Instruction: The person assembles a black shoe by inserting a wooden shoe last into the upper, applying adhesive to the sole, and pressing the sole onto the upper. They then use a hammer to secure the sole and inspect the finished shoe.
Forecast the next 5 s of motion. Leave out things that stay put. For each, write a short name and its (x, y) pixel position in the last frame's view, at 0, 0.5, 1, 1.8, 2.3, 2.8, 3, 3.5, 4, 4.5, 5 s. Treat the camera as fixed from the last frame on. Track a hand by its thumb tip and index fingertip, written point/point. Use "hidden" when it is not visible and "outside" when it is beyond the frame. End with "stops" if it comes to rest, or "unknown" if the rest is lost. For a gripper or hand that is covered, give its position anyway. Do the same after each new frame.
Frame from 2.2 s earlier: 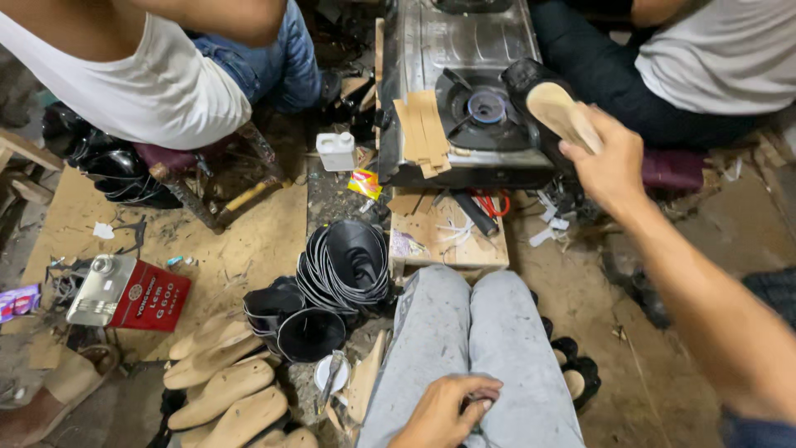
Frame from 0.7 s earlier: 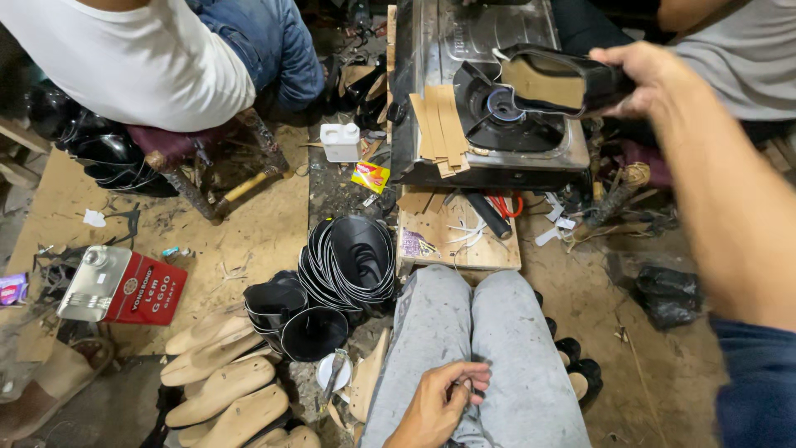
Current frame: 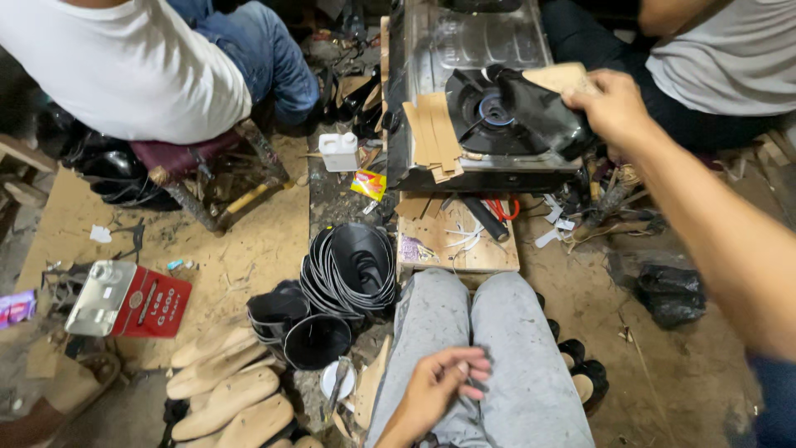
black shoe on wooden last: (547, 102) (518, 323) (590, 328) (607, 344) (617, 346) (622, 335) (612, 327) (594, 333) (577, 338) (571, 338) (574, 346)
black-handled lasting pincers: hidden outside (525, 447) (714, 333) (696, 392) (666, 374) (638, 367) (649, 372) (625, 346) (639, 338) (641, 339)
left hand: (466, 364)/(484, 353) (520, 274)/(509, 237) (614, 325)/(620, 281) (629, 339)/(644, 301) (621, 344)/(634, 304) (622, 349)/(639, 302) (611, 339)/(633, 293) (602, 343)/(623, 295) (575, 340)/(607, 291) (582, 314)/(586, 282) (586, 312)/(589, 286)
right hand: (552, 88)/(559, 72) (549, 375)/(517, 366) outside/(525, 440) (651, 327)/(670, 326) (677, 419)/(656, 410) (647, 372)/(623, 379) (620, 363)/(594, 360) (627, 353)/(606, 358) (628, 376)/(624, 361) (628, 357)/(627, 345) (632, 360)/(631, 349)

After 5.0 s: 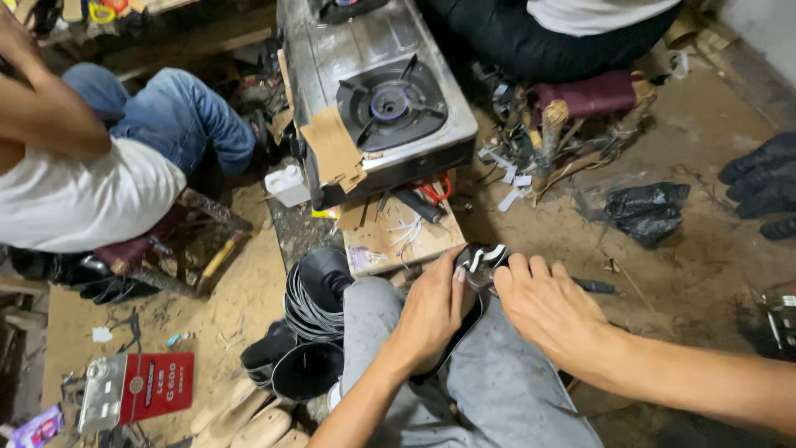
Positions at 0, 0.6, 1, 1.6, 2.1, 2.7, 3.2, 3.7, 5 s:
black shoe on wooden last: (460, 305) (459, 313) (458, 311) (454, 312) (450, 312) (447, 321) (435, 323) (426, 354) (425, 371)
black-handled lasting pincers: (512, 279) (500, 282) (510, 279) (494, 271) (489, 278) (502, 291) (488, 339) hidden hidden
black-handled cobbler's hammer: (417, 204) (417, 204) (417, 204) (417, 204) (417, 204) (417, 204) (417, 204) (415, 201) (469, 319)
left hand: (460, 270)/(462, 244) (462, 275)/(466, 248) (462, 272)/(467, 245) (460, 271)/(465, 248) (454, 271)/(462, 249) (449, 279)/(461, 260) (445, 274)/(458, 256) (402, 296)/(422, 286) (425, 323)/(421, 292)
right hand: (528, 298)/(524, 289) (512, 305)/(522, 289) (528, 299)/(523, 286) (500, 301)/(509, 287) (514, 295)/(503, 284) (493, 306)/(513, 314) (490, 381)/(489, 362) (415, 208)/(419, 187) (447, 344)/(459, 320)

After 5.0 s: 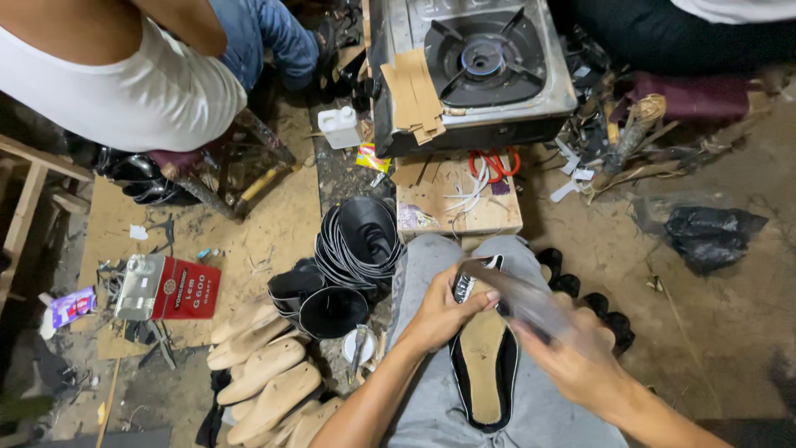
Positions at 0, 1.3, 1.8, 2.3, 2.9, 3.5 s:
black shoe on wooden last: (483, 348) (495, 380) (496, 370) (497, 371) (492, 363) (492, 349)
black-handled cobbler's hammer: (522, 305) (532, 312) (525, 338) (536, 341) (558, 329) (484, 201)
left hand: (492, 300)/(493, 268) (501, 317)/(499, 275) (450, 264)/(506, 272) (448, 267)/(503, 271) (440, 262)/(492, 264) (494, 343)/(494, 315)
right hand: (517, 327)/(532, 305) (520, 342)/(530, 312) (523, 378)/(522, 360) (530, 364)/(533, 336) (537, 347)/(548, 325) (489, 216)/(493, 192)

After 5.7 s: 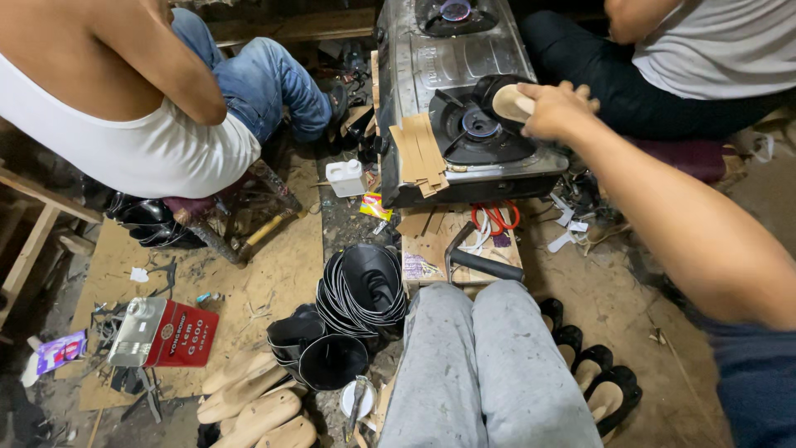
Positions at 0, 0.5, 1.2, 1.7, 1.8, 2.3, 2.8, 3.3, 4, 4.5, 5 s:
black shoe on wooden last: (516, 105) (498, 298) (505, 385) (516, 358) (514, 376) (510, 406) (518, 409) (521, 373) (516, 358) (515, 358) (527, 378)
black-handled lasting pincers: hidden hidden hidden hidden hidden hidden (560, 336) (598, 343) (573, 325) (580, 332) (569, 400)
left hand: outside/(548, 420) (470, 311)/(460, 275) (476, 334)/(492, 308) (509, 313)/(497, 283) (505, 326)/(487, 286) (510, 343)/(501, 321) (515, 343)/(509, 327) (522, 371)/(508, 322) (494, 343)/(507, 303) (497, 346)/(509, 305) (508, 365)/(523, 320)
right hand: (516, 133)/(509, 88) (497, 367)/(530, 296) (537, 404)/(506, 408) outside outside outside (525, 358)/(559, 354) (567, 353)/(583, 351) (538, 361)/(561, 342) (553, 352)/(564, 349) (575, 431)/(539, 398)

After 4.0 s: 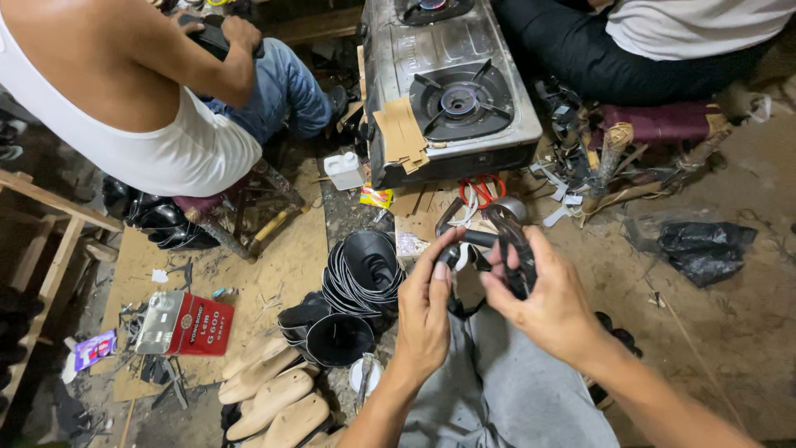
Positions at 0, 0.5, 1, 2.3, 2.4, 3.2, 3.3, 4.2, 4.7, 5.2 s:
black shoe on wooden last: (464, 276) (460, 274) (471, 289) (445, 266) (448, 264) (440, 256) (442, 262) (433, 271) (434, 269) (433, 278)
black-handled lasting pincers: (514, 246) (520, 252) (517, 314) (477, 269) (474, 263) (473, 261) (468, 258) (475, 252) (461, 242) (469, 308)
left hand: (443, 264)/(456, 232) (443, 264)/(455, 231) (453, 279)/(467, 242) (437, 248)/(446, 211) (439, 248)/(443, 205) (428, 242)/(423, 187) (431, 248)/(423, 189) (417, 261)/(402, 200) (422, 262)/(407, 201) (420, 275)/(409, 215)
right hand: (486, 281)/(505, 262) (499, 272)/(508, 269) (520, 337)/(493, 317) (489, 287)/(493, 278) (503, 288)/(498, 276) (496, 286)/(487, 273) (504, 289)/(487, 270) (450, 274)/(461, 258) (449, 262)/(463, 252) (467, 337)/(454, 320)

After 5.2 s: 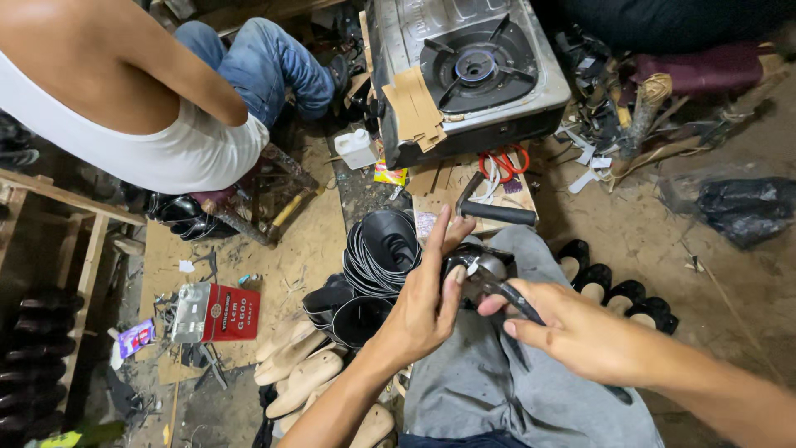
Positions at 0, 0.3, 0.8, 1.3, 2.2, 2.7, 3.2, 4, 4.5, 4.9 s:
black shoe on wooden last: (473, 274) (468, 271) (470, 276) (471, 281) (470, 282) (472, 283) (469, 285) (467, 319) (489, 309) (494, 318)
black-handled lasting pincers: (510, 299) (486, 280) (482, 288) (481, 298) (480, 321) (480, 327) (472, 322) hidden hidden hidden
black-handled cobbler's hammer: (494, 212) (494, 212) (494, 212) (494, 212) (494, 212) (494, 212) (494, 212) (494, 212) (500, 168) (620, 223)
left hand: (457, 270)/(442, 205) (446, 263)/(433, 201) (445, 274)/(435, 212) (445, 284)/(431, 223) (443, 293)/(431, 234) (440, 305)/(427, 243) (441, 303)/(438, 260) (462, 303)/(461, 267) (454, 223)/(499, 241) (461, 222)/(503, 248)
right hand: (509, 331)/(493, 312) (488, 304)/(502, 283) (499, 316)/(505, 296) (497, 326)/(503, 312) (473, 346)/(481, 344) (475, 351)/(483, 325) (467, 346)/(478, 340) (528, 188)/(525, 190) (493, 202)/(497, 184) (613, 280)/(603, 269)

